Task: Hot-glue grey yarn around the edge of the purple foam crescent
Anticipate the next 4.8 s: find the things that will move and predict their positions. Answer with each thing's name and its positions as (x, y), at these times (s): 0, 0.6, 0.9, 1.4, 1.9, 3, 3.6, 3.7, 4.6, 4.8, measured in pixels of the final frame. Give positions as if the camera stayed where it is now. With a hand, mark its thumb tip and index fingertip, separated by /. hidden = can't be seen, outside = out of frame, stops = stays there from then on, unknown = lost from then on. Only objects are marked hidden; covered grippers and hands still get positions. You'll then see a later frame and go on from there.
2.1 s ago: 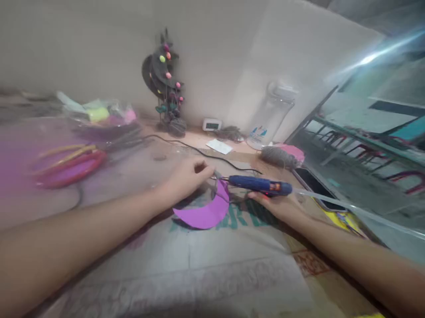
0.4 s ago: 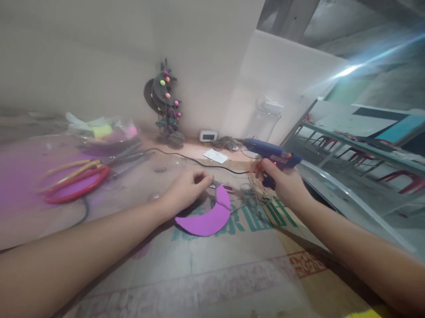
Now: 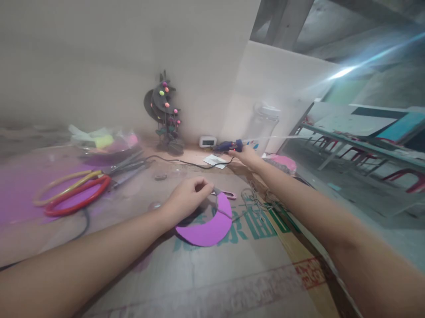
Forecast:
purple foam crescent: (215, 230) (216, 229) (215, 225) (214, 224) (221, 237) (221, 243) (220, 238) stops
grey yarn strand: (225, 214) (225, 214) (225, 209) (223, 202) (231, 189) (231, 195) (229, 195) (228, 195) (225, 195) (226, 197)
left hand: (215, 185)/(209, 196) (215, 185)/(209, 196) (212, 182)/(208, 192) (210, 182)/(206, 192) (218, 190)/(212, 201) (219, 193)/(214, 203) (219, 190)/(213, 201) (218, 189)/(213, 200) (221, 191)/(216, 199) (222, 194)/(217, 202)

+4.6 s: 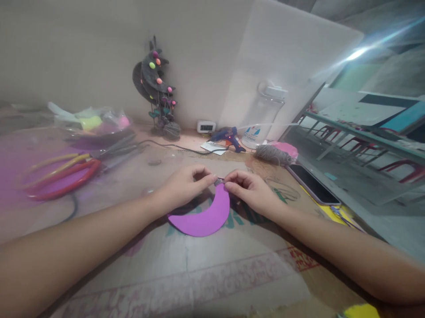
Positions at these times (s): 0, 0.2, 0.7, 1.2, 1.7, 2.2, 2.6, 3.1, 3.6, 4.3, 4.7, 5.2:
purple foam crescent: (214, 220) (214, 222) (216, 227) (217, 231) (218, 229) (218, 215) (221, 214) (221, 215) (222, 215) (218, 216) (218, 221) (218, 223)
left hand: (218, 176)/(213, 185) (219, 179)/(214, 188) (219, 182)/(215, 191) (221, 184)/(214, 194) (221, 183)/(215, 192) (216, 173)/(212, 180) (214, 176)/(219, 171) (215, 175)/(218, 175) (216, 173)/(217, 176) (216, 172)/(214, 179) (218, 176)/(215, 185) (218, 178)/(216, 186)
right hand: (223, 184)/(225, 188) (226, 181)/(229, 188) (226, 179)/(229, 189) (227, 179)/(229, 187) (226, 179)/(227, 187) (226, 184)/(230, 194) (225, 179)/(234, 194) (225, 180)/(234, 194) (226, 180)/(233, 194) (224, 183)/(232, 196) (229, 179)/(224, 167) (224, 182)/(226, 185)

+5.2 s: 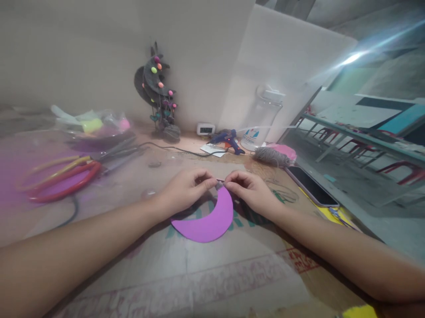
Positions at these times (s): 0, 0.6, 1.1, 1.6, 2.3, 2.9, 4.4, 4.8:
purple foam crescent: (217, 224) (219, 230) (221, 236) (219, 230) (221, 194) (233, 172) (238, 172) (228, 166)
blue hot glue gun: (226, 138) (226, 138) (226, 138) (226, 138) (226, 138) (226, 138) (230, 134) (266, 143)
grey yarn strand: (222, 184) (222, 188) (222, 191) (222, 188) (220, 183) (218, 179) (212, 177) (207, 172)
left hand: (217, 180)/(215, 188) (218, 185)/(217, 193) (220, 189)/(217, 197) (219, 186)/(217, 193) (209, 166)/(207, 162) (216, 174)/(209, 187) (210, 171)/(205, 184) (205, 166)/(202, 178)
right hand: (224, 184)/(226, 187) (225, 183)/(228, 192) (224, 185)/(227, 193) (224, 183)/(225, 189) (225, 188)/(230, 187) (238, 180)/(235, 184) (228, 141)/(231, 143) (252, 154)/(250, 154)

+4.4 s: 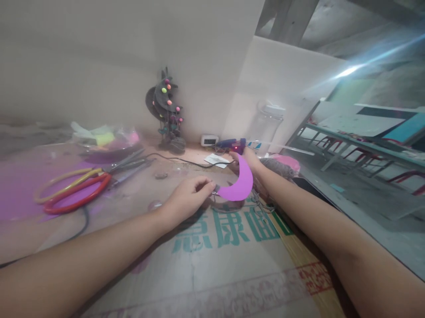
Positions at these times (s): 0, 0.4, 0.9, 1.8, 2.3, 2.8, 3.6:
purple foam crescent: (243, 185) (233, 178) stops
blue hot glue gun: (233, 146) (269, 156) (258, 197) (254, 197) (253, 198) (254, 197) (255, 195)
right hand: (232, 153)/(235, 154) (256, 166)/(254, 166) (245, 205)/(246, 205) (242, 205)/(247, 205) (241, 205)/(245, 204) (242, 204)/(245, 204) (243, 201)/(247, 202)

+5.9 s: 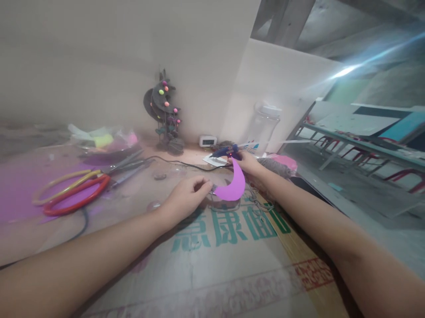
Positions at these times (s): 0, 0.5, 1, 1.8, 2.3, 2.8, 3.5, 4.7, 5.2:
purple foam crescent: (236, 186) (228, 167) (229, 168) (231, 173) (230, 173) (229, 169) (233, 176) (233, 198) (245, 205)
grey yarn strand: (214, 189) (212, 180) (207, 181) (212, 185) (213, 185) (210, 181) (216, 190) (222, 194) (230, 188)
left hand: (213, 183)/(208, 195) (203, 170)/(200, 183) (203, 171)/(201, 183) (208, 180)/(205, 191) (209, 181)/(205, 192) (206, 174)/(205, 185) (214, 186)/(210, 197) (218, 194)/(214, 205) (220, 197)/(215, 208)
right hand: (228, 159)/(230, 156) (238, 177)/(239, 178) (209, 202)/(205, 190) (230, 186)/(219, 185) (222, 200)/(223, 185) (221, 204)/(215, 192) (224, 201)/(223, 200) (228, 189)/(225, 192) (239, 176)/(237, 178)

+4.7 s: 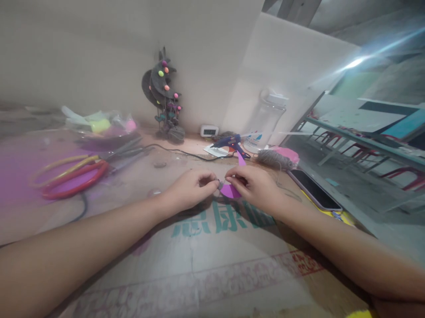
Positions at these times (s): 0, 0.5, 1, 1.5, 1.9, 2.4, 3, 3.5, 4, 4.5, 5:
purple foam crescent: (234, 187) (246, 194) (257, 193) (253, 184) (254, 187) (261, 192) (261, 192) (259, 198) (252, 213) (221, 217) (220, 217)
grey yarn strand: (222, 184) (231, 178) (227, 184) (221, 182) (222, 186) (223, 185) (225, 184) (224, 184) (222, 182) stops
left hand: (219, 183)/(214, 194) (221, 186)/(215, 196) (222, 186)/(216, 195) (220, 181)/(214, 190) (220, 183)/(215, 192) (221, 183)/(226, 181) (224, 186)/(231, 180) (223, 182)/(230, 180) (220, 180)/(221, 180) (215, 174)/(218, 177) (220, 174)/(214, 185)
right hand: (229, 179)/(226, 181) (240, 166)/(238, 168) (239, 166)/(233, 162) (229, 185)/(219, 177) (225, 182)/(227, 188) (227, 183)/(225, 186) (228, 181)/(228, 186) (227, 184)/(227, 186) (230, 178)/(220, 181) (226, 183)/(228, 190) (223, 183)/(225, 192)

